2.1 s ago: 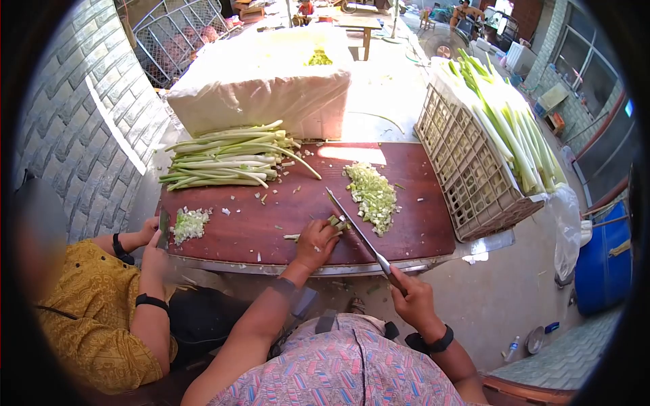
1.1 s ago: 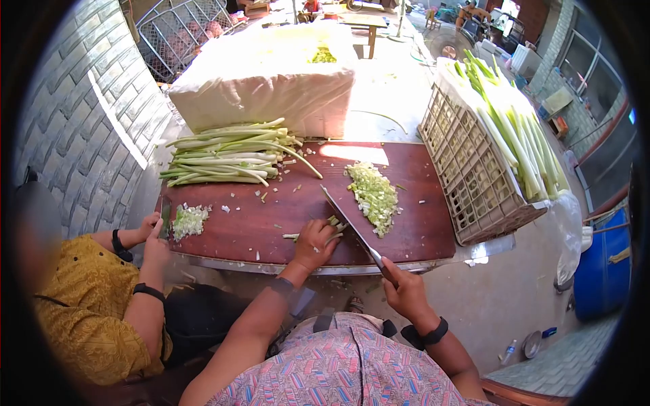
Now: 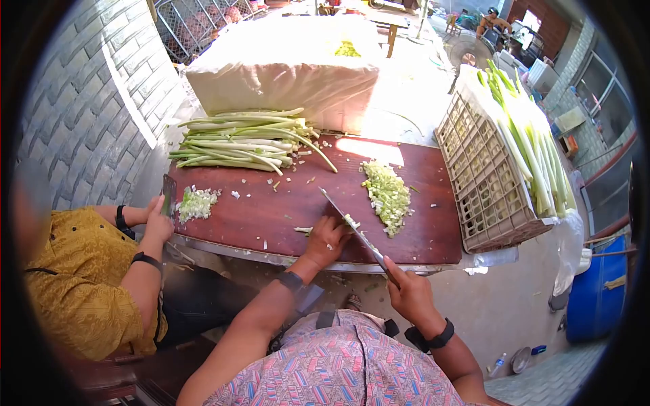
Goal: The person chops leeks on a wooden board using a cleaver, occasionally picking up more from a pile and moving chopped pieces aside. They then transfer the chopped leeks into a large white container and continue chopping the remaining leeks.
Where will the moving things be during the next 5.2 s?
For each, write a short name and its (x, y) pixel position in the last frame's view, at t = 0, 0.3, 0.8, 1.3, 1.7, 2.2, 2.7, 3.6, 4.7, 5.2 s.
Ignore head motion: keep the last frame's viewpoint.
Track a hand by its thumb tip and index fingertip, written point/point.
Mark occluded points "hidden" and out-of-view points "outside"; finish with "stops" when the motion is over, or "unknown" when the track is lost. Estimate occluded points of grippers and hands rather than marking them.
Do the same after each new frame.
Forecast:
steel cleaver with brown handle: (354, 228) (344, 216) (348, 226) (339, 205) (354, 223) (352, 231) (359, 208) (359, 225) (358, 225) (364, 205)
right hand: (390, 285)/(385, 259) (377, 267)/(372, 242) (388, 283)/(385, 257) (373, 259)/(370, 234) (392, 283)/(392, 257) (392, 291)/(390, 264) (388, 262)/(387, 236) (397, 277)/(392, 251) (401, 282)/(397, 256) (396, 257)/(395, 233)

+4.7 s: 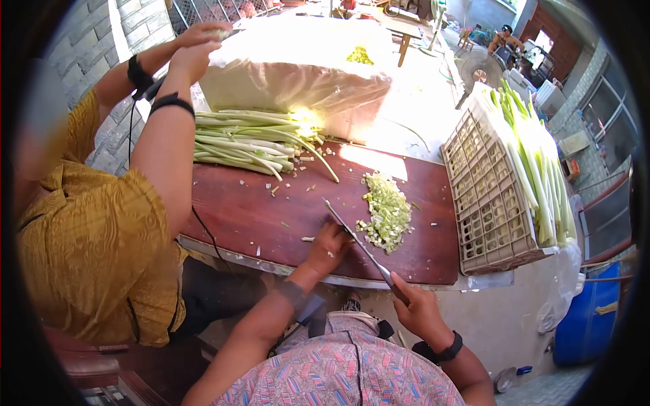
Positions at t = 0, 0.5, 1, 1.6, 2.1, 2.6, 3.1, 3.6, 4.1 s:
steel cleaver with brown handle: (356, 241) (364, 220) (356, 241) (356, 246) (359, 222) (355, 244) (356, 232) (342, 234) (349, 233)
right hand: (395, 302)/(394, 275) (392, 275)/(394, 252) (397, 302)/(396, 278) (397, 307)/(395, 282) (386, 281)/(389, 256) (394, 303)/(391, 277) (391, 288)/(393, 263) (377, 289)/(375, 263) (390, 296)/(390, 270)

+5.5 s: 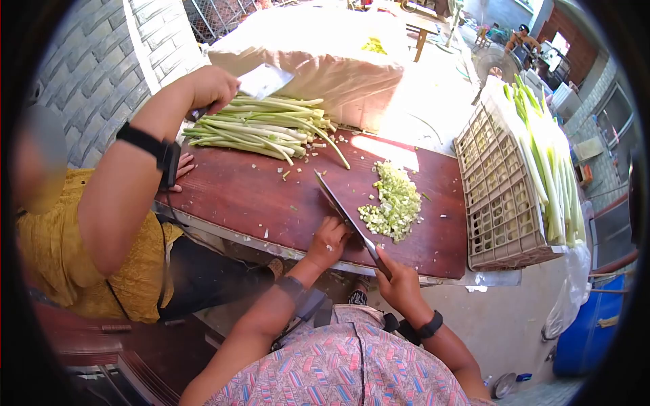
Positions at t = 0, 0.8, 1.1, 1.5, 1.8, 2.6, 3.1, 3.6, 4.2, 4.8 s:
steel cleaver with brown handle: (345, 217) (351, 229) (349, 211) (362, 226) (356, 228) (354, 229) (356, 207) (352, 229) (350, 223) (351, 208)
right hand: (380, 274)/(379, 248) (384, 288)/(384, 260) (378, 268)/(380, 242) (395, 288)/(398, 261) (386, 285)/(386, 258) (392, 289)/(392, 262) (381, 264)/(384, 240) (391, 290)/(389, 264) (388, 284)/(389, 259) (376, 262)/(379, 238)

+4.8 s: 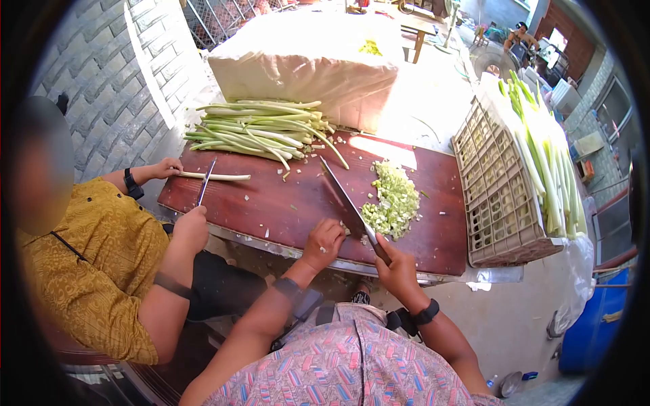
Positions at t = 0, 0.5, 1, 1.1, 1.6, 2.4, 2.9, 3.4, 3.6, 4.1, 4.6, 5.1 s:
steel cleaver with brown handle: (348, 206) (352, 229) (342, 212) (347, 207) (347, 227) (354, 226) (338, 213) (348, 222) (350, 227) (337, 213) stops
left hand: (341, 235)/(341, 235) (341, 233)/(340, 232) (342, 236)/(342, 233) (342, 237)/(342, 235) (342, 235)/(341, 234) (343, 235)/(344, 232) (342, 235)/(343, 233) (341, 235)/(341, 234) (342, 235)/(342, 234) (340, 234)/(340, 234) (324, 246)/(319, 238) (331, 237)/(329, 231)
right hand: (375, 259)/(377, 235) (393, 292)/(394, 266) (375, 267)/(376, 243) (377, 263)/(379, 240) (385, 289)/(386, 261) (390, 287)/(393, 260) (369, 266)/(370, 240) (386, 281)/(387, 255) (388, 289)/(388, 261) (371, 266)/(371, 241) (369, 259)/(370, 235) (370, 265)/(371, 242)

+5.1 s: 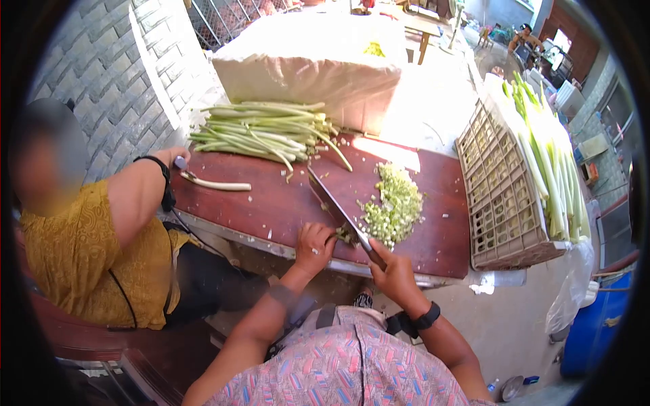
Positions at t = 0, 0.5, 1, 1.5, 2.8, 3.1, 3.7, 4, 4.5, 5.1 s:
steel cleaver with brown handle: (337, 211) (341, 218) (351, 218) (351, 221) (352, 210) (342, 225) (344, 209) (336, 219) (322, 219) (364, 214)
small bunch of split leek stalks: (341, 234) (331, 222) (337, 224) (335, 224) (337, 229) (336, 225) (331, 225) (331, 226) hidden hidden
left hand: (333, 239)/(332, 232) (326, 224)/(326, 210) (329, 224)/(327, 217) (335, 230)/(336, 216) (335, 232)/(334, 231) (334, 232)/(331, 231) (330, 233)/(329, 231) (324, 233)/(321, 230) (323, 232)/(320, 231) (370, 260)/(352, 218)
right hand: (372, 267)/(373, 244) (377, 271)/(379, 247) (383, 274)/(386, 251) (385, 274)/(387, 250) (383, 264)/(383, 240) (383, 283)/(383, 255) (376, 261)/(376, 237) (376, 279)/(376, 251) (360, 266)/(356, 241) (393, 270)/(399, 245)

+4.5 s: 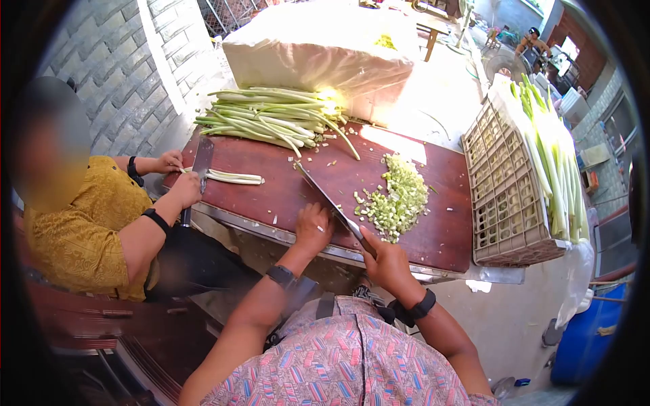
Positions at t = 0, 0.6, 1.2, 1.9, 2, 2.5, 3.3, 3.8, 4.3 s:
steel cleaver with brown handle: (330, 205) (373, 202) (407, 175) (474, 220) (467, 223) (426, 193) (408, 199) (464, 235) (429, 238)
pile of chopped leeks: (398, 196) (398, 196) (399, 199) (393, 191) (393, 190) (392, 190) (387, 183) (391, 192) (391, 191)
left hand: (329, 219)/(326, 218) (375, 249)/(359, 206) (394, 241)/(383, 196) (403, 241)/(415, 211) (406, 243)/(419, 222) (398, 229)/(408, 205) (430, 230)/(441, 209) (382, 225)/(363, 181) (400, 239)/(388, 194)
right hand: (366, 254)/(363, 229) (399, 259)/(407, 235) (434, 219)/(435, 199) (469, 269)/(483, 252) (462, 276)/(476, 258) (443, 243)/(449, 221) (452, 253)/(447, 236) (466, 293)/(469, 283) (435, 296)/(438, 283)

